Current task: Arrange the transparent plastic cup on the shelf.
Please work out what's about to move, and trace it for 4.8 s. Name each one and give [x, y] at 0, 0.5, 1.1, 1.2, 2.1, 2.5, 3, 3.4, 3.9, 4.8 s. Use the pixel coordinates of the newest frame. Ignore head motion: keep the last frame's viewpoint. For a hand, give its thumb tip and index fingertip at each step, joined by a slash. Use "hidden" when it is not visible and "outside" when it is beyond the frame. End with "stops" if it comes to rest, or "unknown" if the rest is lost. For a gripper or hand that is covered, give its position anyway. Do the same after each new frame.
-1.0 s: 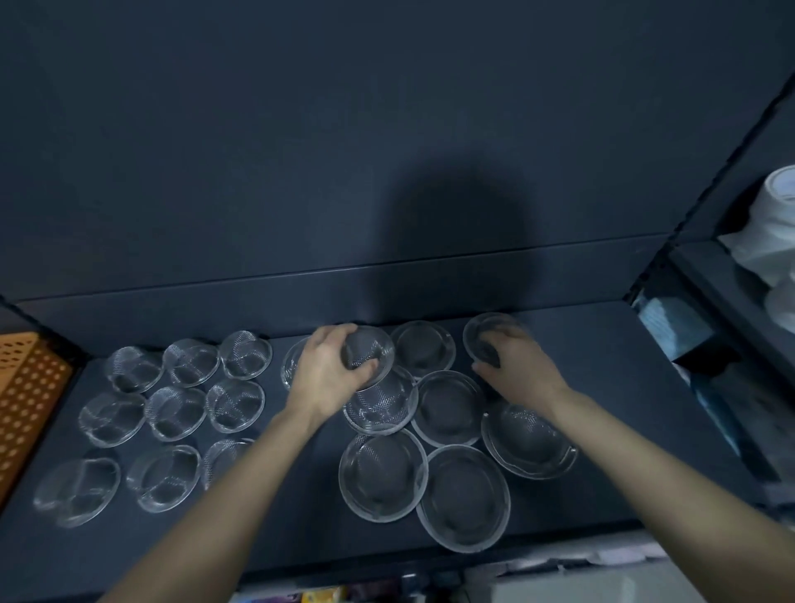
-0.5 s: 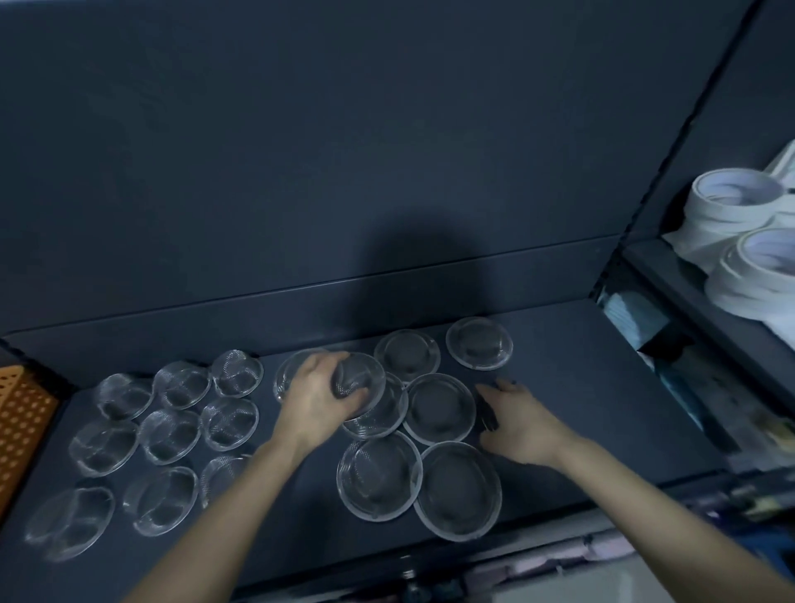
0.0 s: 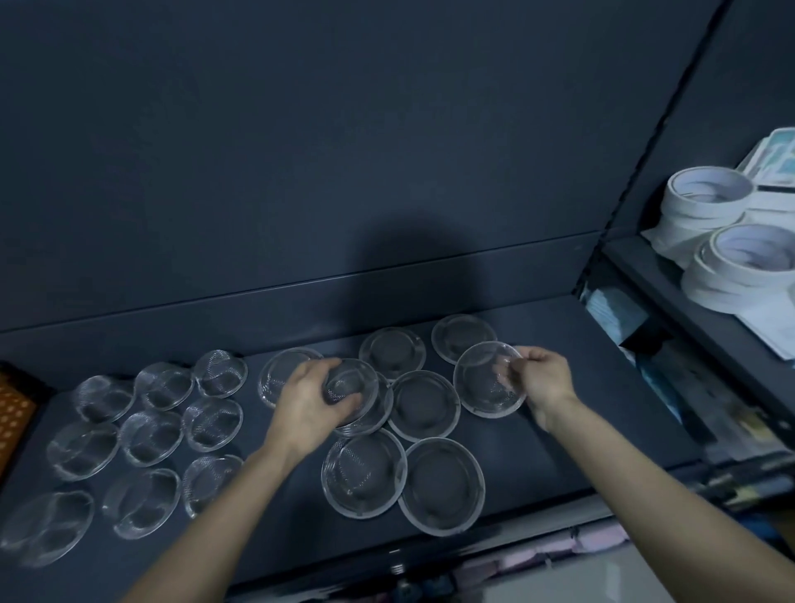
clear plastic dish: [349, 388] [347, 395] [327, 404] [322, 409] [346, 397] [328, 400] [289, 413] [297, 413] [296, 429] [291, 429]
clear plastic dish: [441, 485] [441, 485] [441, 485] [441, 488] [509, 455] stops
clear plastic dish: [360, 404] [360, 404] [360, 404] [360, 404] [360, 404] [360, 404] [354, 406] [392, 370] [401, 387] [427, 394]
left hand: [356, 396]/[337, 360] [355, 405]/[335, 369] [336, 415]/[315, 376] [331, 420]/[310, 382] [351, 407]/[334, 369] [336, 411]/[318, 371] [298, 417]/[279, 380] [308, 420]/[291, 385] [311, 441]/[303, 401] [374, 487]/[375, 420]
right hand: [513, 370]/[498, 361] [475, 400]/[483, 358] [404, 436]/[407, 390] [409, 486]/[406, 419] [492, 470]/[490, 416] [406, 442]/[402, 406] [347, 425]/[338, 376] [387, 393]/[390, 345] [394, 408]/[400, 357] [419, 409]/[431, 362]

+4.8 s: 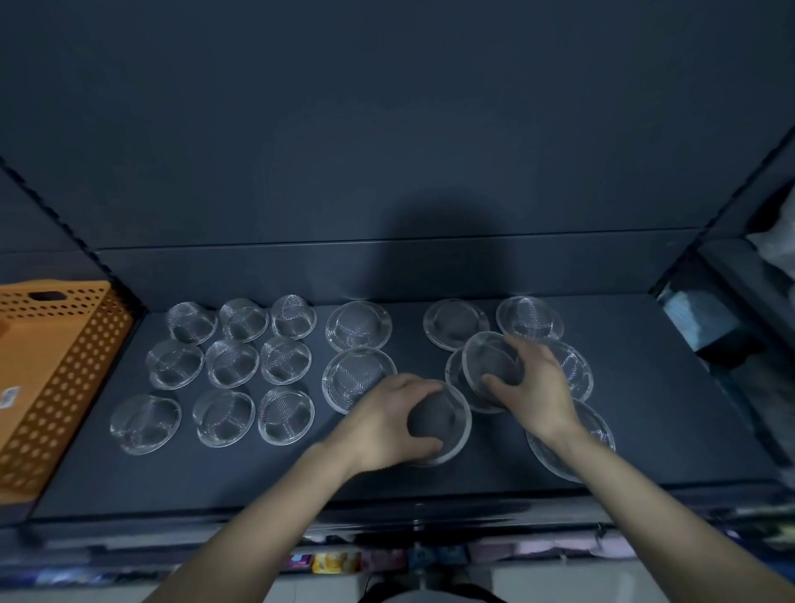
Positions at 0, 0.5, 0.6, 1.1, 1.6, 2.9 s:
clear plastic dish: [493, 366] [475, 370] [476, 371] [513, 358] [524, 366] [468, 444]
clear plastic dish: [431, 423] [365, 447] [362, 446] stops
clear plastic dish: [481, 378] [481, 378] [481, 378] [473, 380] [461, 382] [458, 377]
left hand: [438, 441]/[443, 381] [373, 467]/[389, 406] [369, 468]/[388, 406] [467, 395]/[464, 357] [475, 400]/[477, 347] [447, 404]/[446, 358]
right hand: [486, 378]/[502, 335] [466, 381]/[485, 344] [466, 383]/[485, 346] [501, 367]/[524, 330] [513, 373]/[537, 335] [458, 467]/[461, 407]

